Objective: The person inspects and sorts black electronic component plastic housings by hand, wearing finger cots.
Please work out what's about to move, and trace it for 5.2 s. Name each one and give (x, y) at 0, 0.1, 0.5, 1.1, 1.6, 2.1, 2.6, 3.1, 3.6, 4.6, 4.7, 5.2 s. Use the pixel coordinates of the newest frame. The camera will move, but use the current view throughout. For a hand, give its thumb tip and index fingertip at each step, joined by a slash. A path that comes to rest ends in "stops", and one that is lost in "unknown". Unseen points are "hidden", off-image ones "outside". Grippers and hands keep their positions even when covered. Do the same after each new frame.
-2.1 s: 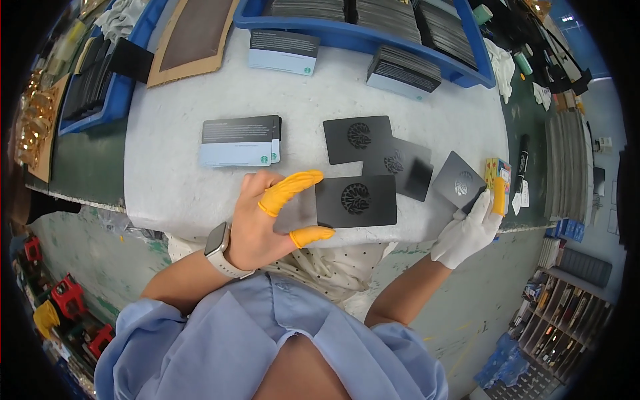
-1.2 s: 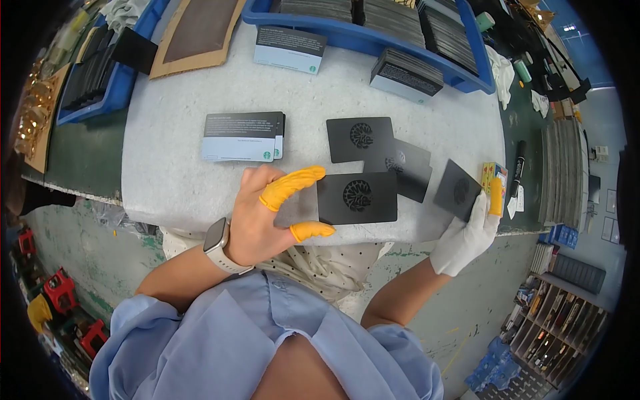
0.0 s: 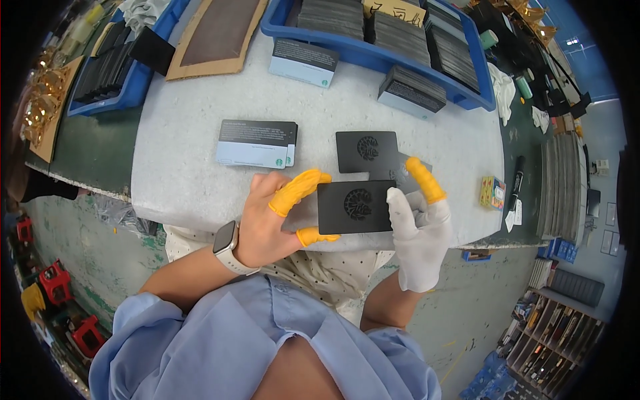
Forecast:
black card with round logo: (357, 207) (356, 205) (357, 190) (346, 156) (385, 174) (435, 178) (421, 181) (408, 160) (377, 113) stops
black and light blue card: (255, 143) (255, 143) (255, 143) (255, 143) (255, 143) (255, 143) (255, 143) (260, 145) (272, 116) (282, 128) (280, 123) (281, 109)
left hand: (321, 229)/(312, 168) (322, 231)/(312, 171) (324, 236)/(312, 162) (325, 235)/(318, 184) (322, 237)/(317, 190) (323, 237)/(321, 197) (244, 179)/(243, 136) (223, 160)/(233, 109) (240, 145)/(243, 88) (247, 155)/(249, 93) (246, 153)/(247, 92) (246, 139)/(237, 63)
right hand: (381, 189)/(401, 163) (364, 202)/(401, 161) (362, 211)/(362, 150) (366, 163)/(351, 121) (398, 196)/(405, 148) (410, 177)/(453, 143) (425, 202)/(445, 154) (321, 112)/(328, 73) (266, 77)/(311, 34) (302, 65)/(319, 42) (335, 55)/(352, 41) (291, 70)/(317, 41)

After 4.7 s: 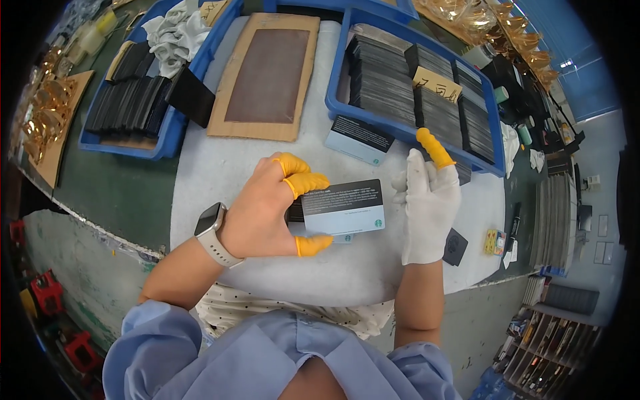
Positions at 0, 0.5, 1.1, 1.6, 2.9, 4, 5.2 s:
black and light blue card: (343, 207) (346, 195) (352, 190) (356, 159) (360, 188) (360, 190) (395, 259)
left hand: (314, 235)/(319, 180) (315, 224)/(313, 152) (318, 217)/(305, 135) (330, 219)/(309, 132) (322, 215)/(320, 137) (319, 216)/(315, 157) (326, 218)/(331, 177)
right hand: (398, 151)/(408, 132) (364, 166)/(383, 133) (423, 160)/(445, 133) (332, 194)/(338, 155) (386, 157)/(396, 130) (427, 153)/(423, 142) (362, 161)/(370, 152)

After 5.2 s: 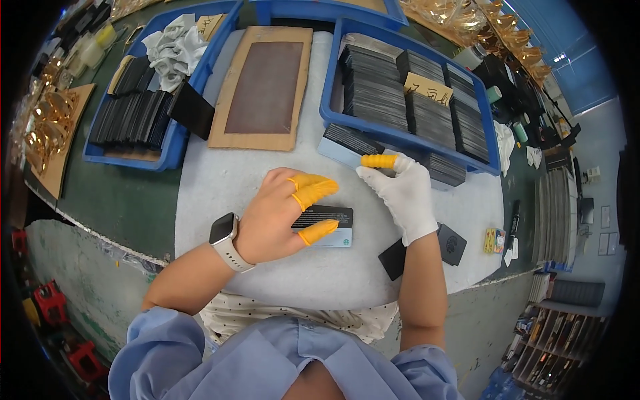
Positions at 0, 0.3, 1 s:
stack of black and light blue cards: (351, 147) (336, 163) (329, 186)
left hand: (324, 222)/(327, 183) (324, 211)/(300, 142) (322, 225)/(306, 143)
right hand: (358, 167)/(364, 158) (347, 175)/(352, 156) (389, 151)/(406, 129)

